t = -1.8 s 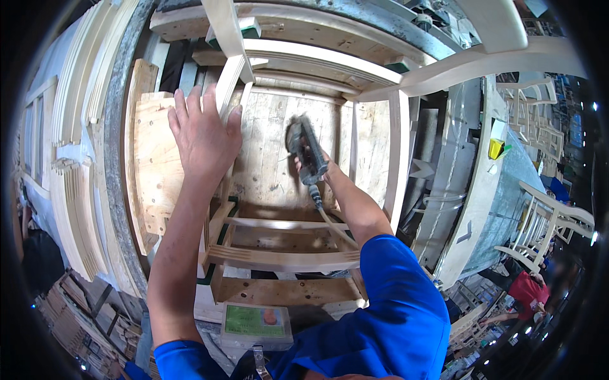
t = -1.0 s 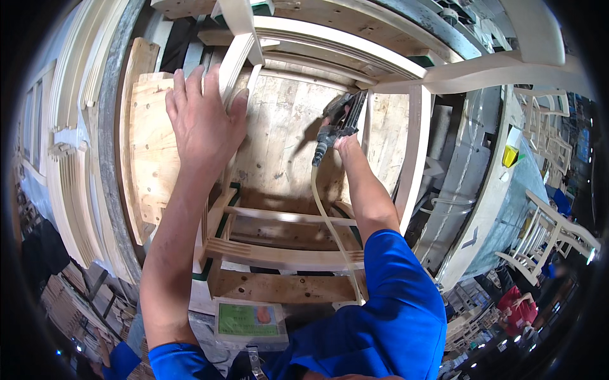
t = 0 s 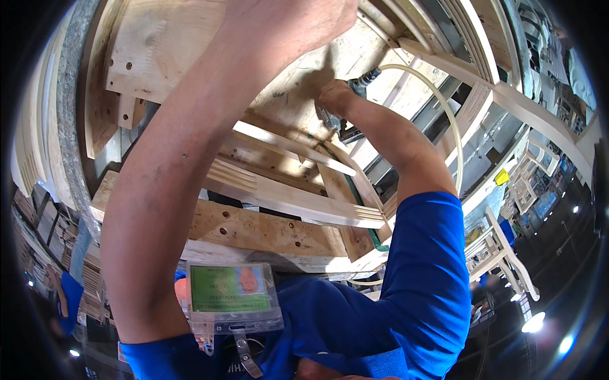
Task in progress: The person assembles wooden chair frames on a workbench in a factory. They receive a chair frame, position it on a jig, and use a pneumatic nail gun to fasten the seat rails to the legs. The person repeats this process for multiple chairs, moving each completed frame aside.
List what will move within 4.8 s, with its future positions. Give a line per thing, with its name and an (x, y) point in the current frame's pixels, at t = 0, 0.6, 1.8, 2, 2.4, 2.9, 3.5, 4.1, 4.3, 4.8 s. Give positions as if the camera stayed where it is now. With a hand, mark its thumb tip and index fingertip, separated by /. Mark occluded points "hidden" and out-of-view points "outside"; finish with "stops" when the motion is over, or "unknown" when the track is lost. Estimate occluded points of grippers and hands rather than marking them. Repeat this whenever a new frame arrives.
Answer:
pneumatic nail gun: (339, 112) (342, 113) (433, 274) (424, 300) (432, 257) (413, 251) stops
light wooden chair frame: (352, 95) (352, 95) (352, 95) (352, 95) (352, 95) (352, 95) (352, 95) (413, 39) (401, 37) (435, 67)
left hand: outside outside (313, 14)/outside (259, 82)/(248, 13) (118, 234)/(87, 189) (126, 237)/(100, 215) (118, 206)/(97, 181) (255, 58)/outside (257, 50)/outside (339, 67)/(353, 27)
right hand: (331, 105)/(330, 106) (297, 91)/(298, 87) (422, 309)/(449, 290) (414, 327)/(432, 311) (420, 270)/(432, 271) (405, 262)/(411, 258) (412, 264)/(410, 254) (412, 173)/(423, 163) (403, 145)/(406, 139) (426, 169)/(427, 165)

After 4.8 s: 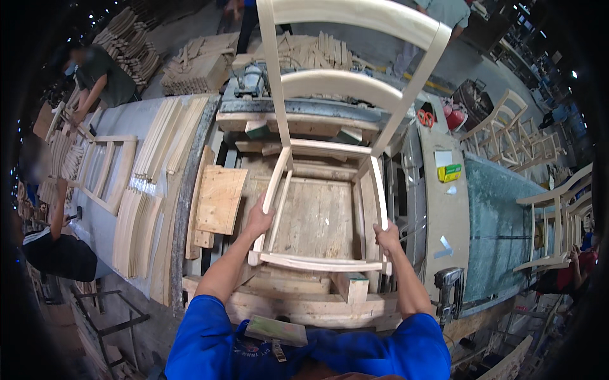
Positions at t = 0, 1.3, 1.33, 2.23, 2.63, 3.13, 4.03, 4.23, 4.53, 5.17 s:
light wooden chair frame: (325, 176) (427, 282) (432, 295) hidden (529, 362) (547, 283) (545, 228) (541, 218) (535, 215) (536, 214)
left hand: (272, 207)/(269, 191) (120, 372)/(162, 347) outside/(169, 365) unknown
right hand: (373, 224)/(374, 222) (507, 379)/(508, 371) outside/(511, 377) unknown

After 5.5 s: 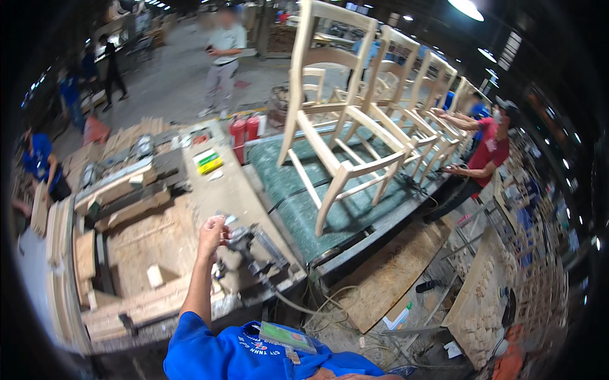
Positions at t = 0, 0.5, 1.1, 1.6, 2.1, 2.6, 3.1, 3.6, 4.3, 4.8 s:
light wooden chair frame: hidden hidden hidden hidden hidden hidden hidden hidden (49, 214) (81, 195)
left hand: (227, 217)/(228, 220) (248, 350)/(242, 346) outside unknown
right hand: (341, 345)/(338, 347) (326, 342)/(324, 344) (229, 351)/(231, 350) unknown

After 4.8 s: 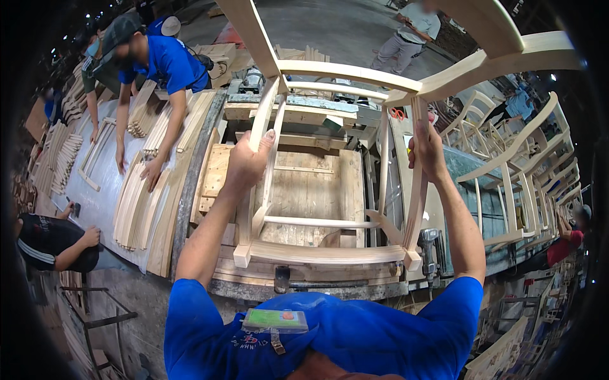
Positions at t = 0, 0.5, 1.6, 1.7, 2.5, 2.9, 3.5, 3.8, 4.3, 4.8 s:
light wooden chair frame: (338, 128) (336, 126) (326, 142) (324, 144) (304, 172) (298, 173) (292, 181) (291, 182) (293, 185) (293, 189)
left hand: (271, 133)/(267, 146) (284, 132)/(277, 141) (284, 143)/(279, 150) (283, 144)/(279, 150) (261, 174)/(256, 164) (248, 183)/(246, 158) (241, 185)/(241, 159) (239, 188)/(237, 162) (238, 191)/(234, 166) (240, 195)/(226, 172)
right hand: (418, 123)/(411, 129) (394, 125)/(393, 137) (366, 139)/(366, 138) (363, 140)/(364, 140) (345, 179)/(350, 176) (340, 175)/(343, 170) (334, 178)/(337, 175) (362, 188)/(354, 196) (337, 203)/(329, 213) (325, 158)/(319, 160)

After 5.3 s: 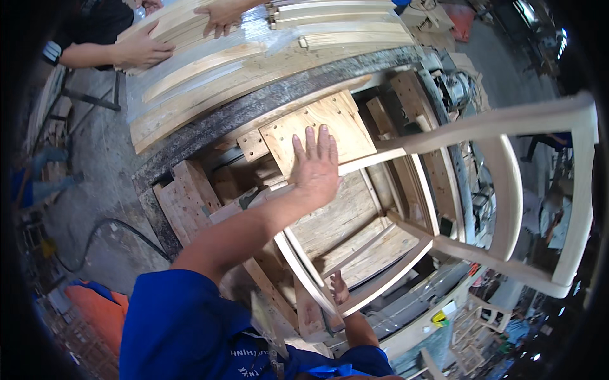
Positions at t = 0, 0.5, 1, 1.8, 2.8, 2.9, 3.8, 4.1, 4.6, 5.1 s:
light wooden chair frame: (385, 209) (382, 222) stops
left hand: (338, 171)/(328, 135) (338, 167)/(339, 132) (336, 161)/(334, 124) (339, 163)/(337, 126) (338, 163)/(336, 127) (338, 163)/(335, 127) (343, 166)/(339, 128) stops
right hand: (339, 267)/(334, 271) (369, 316)/(354, 305) (330, 371)/(339, 371) (341, 378)/(332, 378) (339, 377)/(336, 378) (339, 377)/(336, 378) (340, 375)/(336, 375) (350, 372)/(344, 372) (347, 373)/(340, 373) (343, 373)/(335, 372)

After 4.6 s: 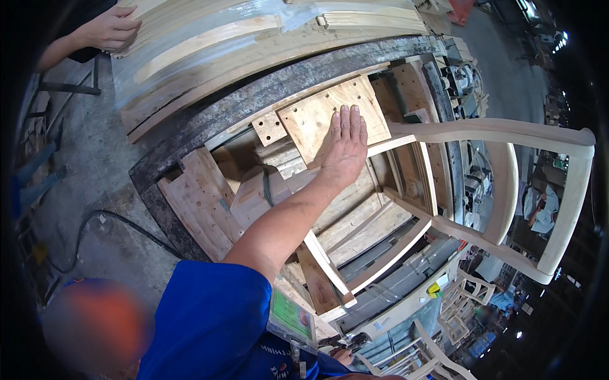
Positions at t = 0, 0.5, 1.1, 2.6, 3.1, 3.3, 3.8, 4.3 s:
black mallet: (263, 298) (263, 298) (263, 298) outside (322, 315) (267, 299) stops
left hand: (355, 146)/(360, 117) (354, 145)/(358, 116) (351, 155)/(360, 123) (333, 227)/(328, 210) (333, 227)/(325, 212) (333, 227)/(327, 211) (329, 222)/(324, 205) (339, 230)/(339, 219)
right hand: (355, 345)/(348, 345) (351, 344)/(344, 344) (366, 352)/(369, 351) outside (299, 331)/(299, 330) (268, 317)/(277, 315) (353, 346)/(359, 346) (360, 341)/(366, 342)

